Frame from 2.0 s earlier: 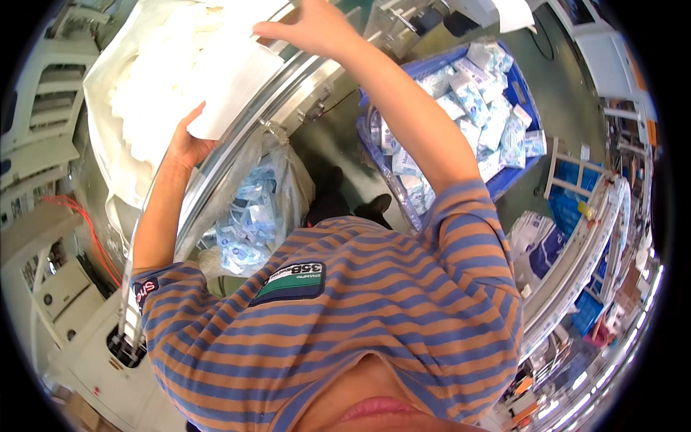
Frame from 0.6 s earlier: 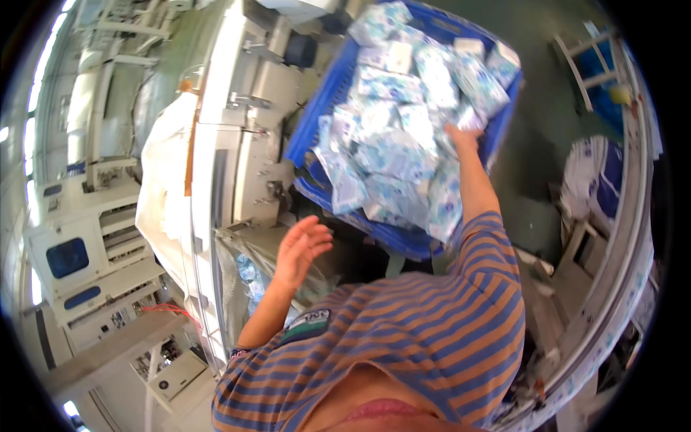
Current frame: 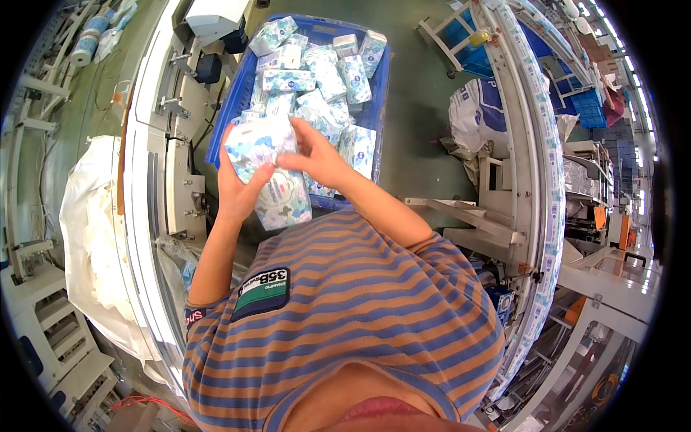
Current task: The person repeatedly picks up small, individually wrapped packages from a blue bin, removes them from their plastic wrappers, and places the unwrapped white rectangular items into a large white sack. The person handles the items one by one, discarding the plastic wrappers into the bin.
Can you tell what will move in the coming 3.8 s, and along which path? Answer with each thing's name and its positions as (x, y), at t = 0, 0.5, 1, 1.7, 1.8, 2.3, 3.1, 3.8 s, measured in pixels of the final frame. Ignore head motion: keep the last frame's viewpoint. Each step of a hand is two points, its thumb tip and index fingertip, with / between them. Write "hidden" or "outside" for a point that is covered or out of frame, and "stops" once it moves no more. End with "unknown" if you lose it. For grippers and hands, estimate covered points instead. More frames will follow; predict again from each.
white tissue stack: (270, 171) (272, 174) (270, 156) (264, 176) (257, 167) (237, 164) (148, 191) (214, 157)
floral plastic wrapper: (270, 173) (283, 169) (278, 149) (270, 175) (276, 172) (302, 115) (274, 168) (364, 110)
left hand: (269, 162)/(235, 127) (254, 161)/(247, 151) (263, 179)/(236, 145) (252, 165)/(243, 142) (261, 163)/(242, 138) (215, 195)/(187, 153) (105, 215)/(114, 175) (233, 231)/(190, 188)
right hand: (283, 158)/(283, 122) (274, 159)/(285, 114) (277, 175)/(302, 115) (270, 134)/(259, 132) (266, 132)/(265, 136) (315, 90)/(305, 90) (291, 152)/(268, 139) (212, 157)/(208, 130)

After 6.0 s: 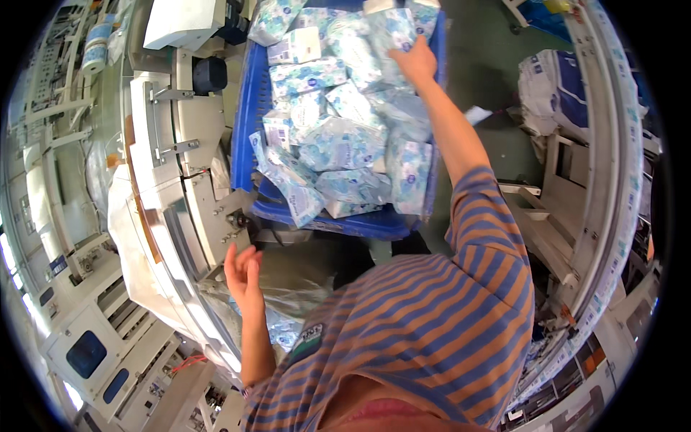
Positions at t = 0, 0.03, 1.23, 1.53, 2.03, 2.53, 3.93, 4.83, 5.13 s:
floral plastic wrapper: (405, 108) (405, 108) (405, 108) (405, 108) (405, 108) (429, 125) (293, 258) (273, 285) (331, 275)
white tissue stack: (394, 41) (389, 44) (236, 400) (245, 404) (270, 368) (209, 271) (314, 361) (264, 326) (286, 348)
floral plastic wrapper: (394, 41) (389, 44) (236, 400) (246, 404) (292, 375) (435, 142) (270, 287) (231, 331) (302, 298)
left hand: (252, 261)/(234, 244) (255, 256)/(237, 238) (287, 289)/(271, 280) (220, 267)/(206, 252) (275, 277)/(257, 233) (179, 281)/(183, 250) (312, 374)/(310, 359) (282, 315)/(274, 292) (298, 352)/(287, 334)
right hand: (389, 54)/(414, 45) (386, 50)/(413, 42) (276, 272)/(288, 223) (267, 291)/(258, 230) (287, 250)/(284, 227) (427, 98)/(438, 89) (278, 260)/(277, 250) (262, 304)/(261, 294) (296, 249)/(294, 243)

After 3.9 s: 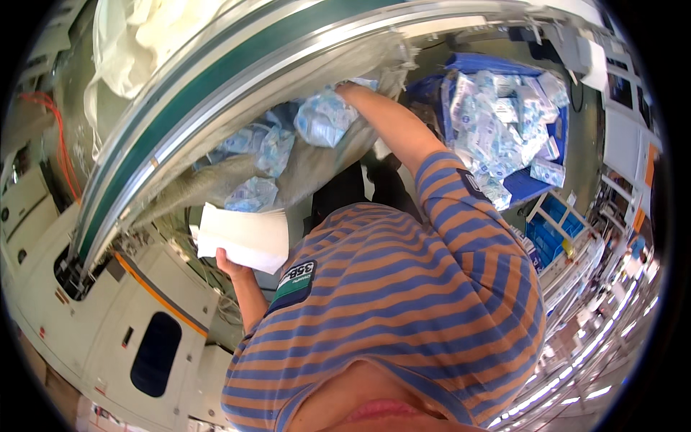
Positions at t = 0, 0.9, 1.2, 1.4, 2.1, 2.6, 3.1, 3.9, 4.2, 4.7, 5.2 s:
floral plastic wrapper: (326, 117) (400, 138) (314, 164) (311, 159) (297, 135) hidden hidden hidden hidden hidden hidden
white tissue stack: (244, 237) (306, 152) (266, 201) (260, 235) (246, 231) (365, 172) (555, 157) (527, 176) (527, 171) stops
floral plastic wrapper: (324, 117) (337, 116) (312, 163) hidden hidden hidden hidden hidden hidden hidden hidden
loose white tissue sheets: hidden hidden hidden hidden hidden hidden (623, 117) (633, 118) (623, 96) (616, 89) (617, 66)
left hand: (220, 249)/(221, 225) (282, 151)/(296, 120) (245, 210)/(245, 173) (250, 253)/(244, 216) (225, 256)/(214, 218) (312, 150)/(329, 110) (575, 153)/(566, 138) (595, 61)/(603, 57) (583, 51)/(584, 42) (582, 40)/(578, 35) unknown
right hand: (327, 102)/(330, 95) (335, 126)/(335, 114) (329, 114)/(331, 107) (338, 106)/(340, 100) (329, 126)/(322, 127) (431, 167)/(390, 121) (556, 173)/(556, 150) (534, 191)/(524, 169) (532, 184)/(525, 165) stops

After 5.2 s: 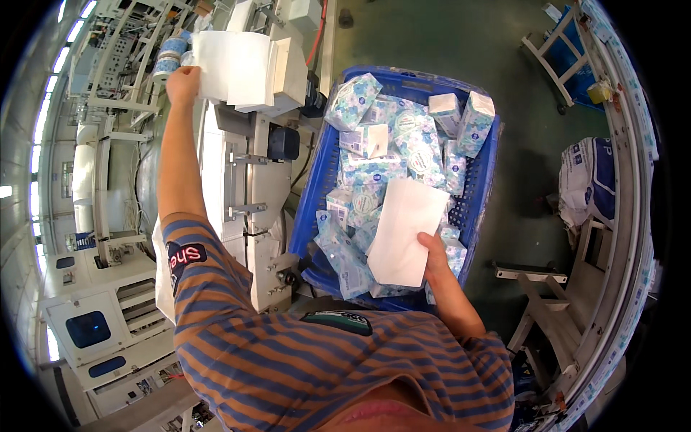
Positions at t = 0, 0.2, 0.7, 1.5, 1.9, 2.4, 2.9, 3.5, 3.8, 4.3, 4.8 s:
white tissue stack: (407, 231) (394, 233) (298, 270) (288, 309) (282, 311) (285, 321) (280, 338) (223, 334) (208, 317) hidden hidden
loose white tissue sheets: (229, 67) (188, 68) (241, 292) (266, 363) (261, 368) (270, 375) hidden hidden hidden hidden hidden
bunch of empty plastic wrappers: (353, 248) (353, 248) (353, 248) (353, 248) (353, 248) (353, 248) (353, 248) (353, 248) (353, 248) (353, 248) (390, 277)
left hand: (195, 67)/(192, 69) (158, 78)/(161, 78) (205, 267)/(217, 255) (261, 316)/(265, 313) (251, 308)/(255, 304) (258, 321)/(266, 292) (280, 352)/(256, 321) (212, 358)/(222, 329) (200, 334)/(205, 321) (215, 298)/(212, 284) (386, 292)/(377, 248)
right hand: (420, 234)/(409, 218) (407, 234)/(394, 219) (298, 268)/(296, 262) (292, 294)/(294, 281) (281, 314)/(296, 290) (286, 334)/(299, 294) (280, 347)/(292, 294) (239, 340)/(232, 323) (196, 315)/(189, 283) (401, 248)/(430, 215) (404, 266)/(404, 248)

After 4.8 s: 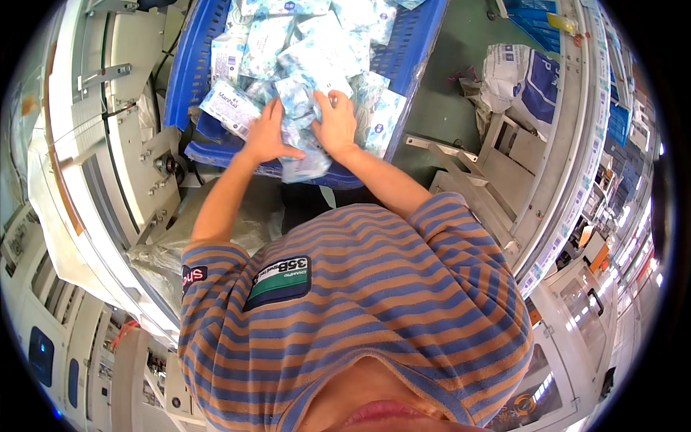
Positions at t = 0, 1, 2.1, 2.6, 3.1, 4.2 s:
bunch of empty plastic wrappers: (302, 135) (205, 250) hidden hidden hidden hidden
white tissue stack: hidden hidden (266, 244) (308, 280) (299, 284) (270, 300)
floral plastic wrapper: hidden hidden (270, 252) (310, 296) (304, 296) (327, 319)
left hand: (300, 155)/(283, 98) (215, 213)/(206, 207) (241, 245)/(216, 182) (272, 288)/(259, 309) (274, 289)/(280, 313) (226, 326)/(216, 240)
right hand: (319, 120)/(319, 97) (250, 237)/(240, 221) (285, 286)/(273, 195) (312, 284)/(339, 190) (308, 283)/(340, 209) (332, 317)/(295, 275)

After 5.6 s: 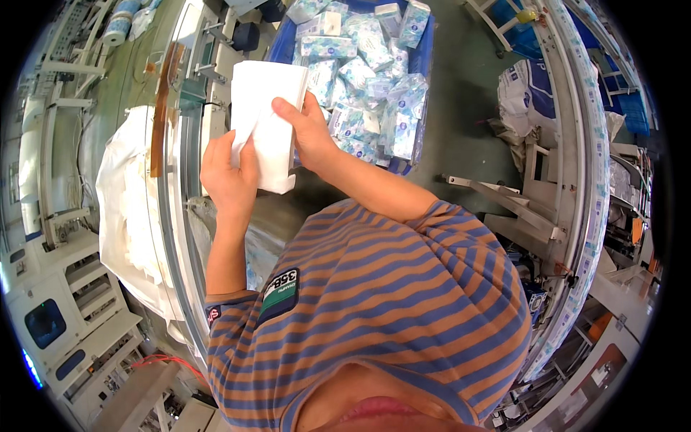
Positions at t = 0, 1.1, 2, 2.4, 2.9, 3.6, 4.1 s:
white tissue stack: (267, 121) (229, 149) (195, 259) (197, 344) (208, 376) (202, 341) hidden
left hand: (247, 141)/(238, 134) (131, 203)/(127, 196) (205, 282)/(200, 267) (211, 370)/(207, 362) (211, 397)/(208, 390) (197, 358)/(202, 353) (179, 324)/(173, 323)
right hand: (279, 99)/(283, 88) (236, 123)/(221, 126) (190, 259)/(178, 225) (258, 391)/(276, 394) (256, 400)/(260, 374) (255, 298)/(249, 290) (401, 143)/(426, 133)

